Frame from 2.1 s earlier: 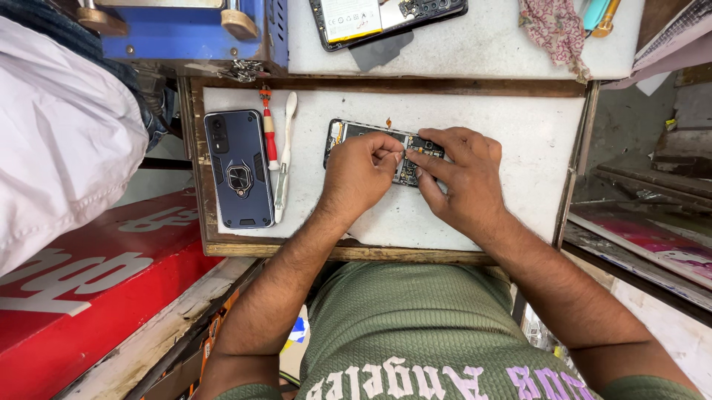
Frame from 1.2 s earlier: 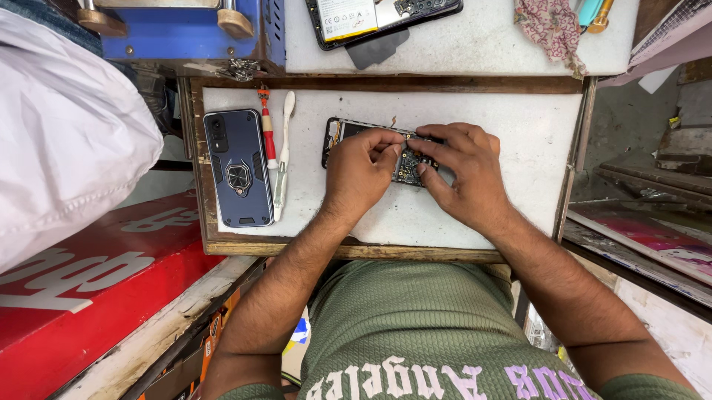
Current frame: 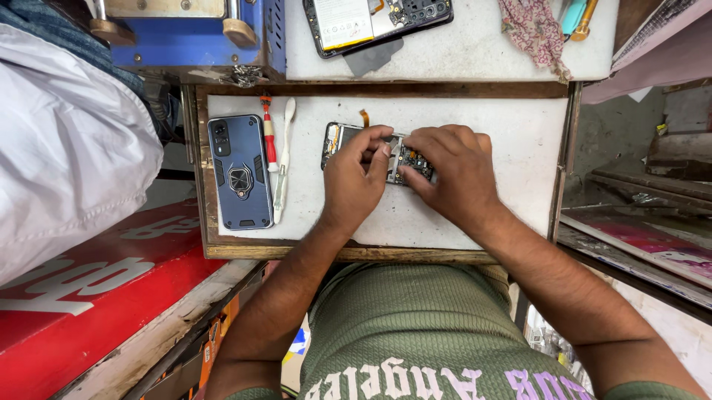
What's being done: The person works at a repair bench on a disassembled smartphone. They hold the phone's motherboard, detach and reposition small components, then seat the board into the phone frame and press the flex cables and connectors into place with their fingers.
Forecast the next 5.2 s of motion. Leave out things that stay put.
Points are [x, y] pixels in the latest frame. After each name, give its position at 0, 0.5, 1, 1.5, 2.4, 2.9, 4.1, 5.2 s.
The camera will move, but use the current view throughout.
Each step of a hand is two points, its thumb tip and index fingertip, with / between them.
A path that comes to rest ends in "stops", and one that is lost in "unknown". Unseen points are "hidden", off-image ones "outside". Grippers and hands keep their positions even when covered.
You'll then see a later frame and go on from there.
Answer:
left hand: [385, 148]/[387, 130] [395, 189]/[406, 177] [399, 197]/[409, 186] [402, 195]/[410, 182] [381, 180]/[394, 166] [369, 192]/[376, 175] [390, 170]/[394, 153] [399, 157]/[397, 147]
right hand: [403, 172]/[408, 144] [418, 152]/[415, 140] [413, 160]/[415, 150] [420, 147]/[424, 140] [433, 156]/[431, 132] [570, 126]/[562, 128] [412, 165]/[417, 150] [417, 187]/[418, 179]

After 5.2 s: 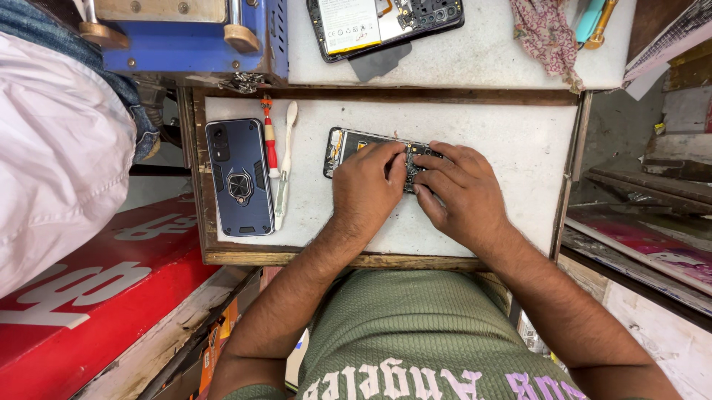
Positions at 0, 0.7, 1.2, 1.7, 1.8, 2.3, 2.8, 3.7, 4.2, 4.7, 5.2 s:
left hand: [401, 159]/[399, 148] [410, 198]/[405, 178] [411, 183]/[407, 172] [402, 153]/[392, 158] [401, 156]/[389, 162] [398, 158]/[394, 146] [401, 160]/[401, 142] [395, 159]/[395, 144] [398, 158]/[396, 145] [397, 155]/[396, 144] [402, 171]/[403, 150]
right hand: [419, 190]/[420, 181] [432, 178]/[437, 169] [422, 178]/[428, 170] [421, 177]/[415, 163] [422, 178]/[414, 161] [419, 183]/[410, 161] [425, 174]/[421, 156] [425, 175]/[417, 145] stops

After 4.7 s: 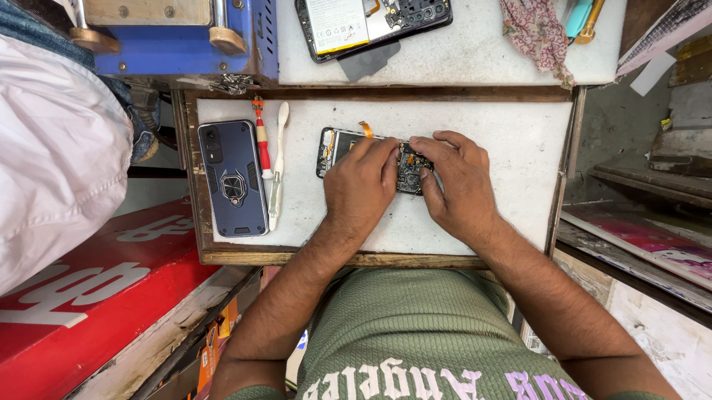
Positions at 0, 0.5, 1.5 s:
left hand: [394, 155]/[393, 144] [399, 170]/[399, 149] [390, 167]/[398, 146]

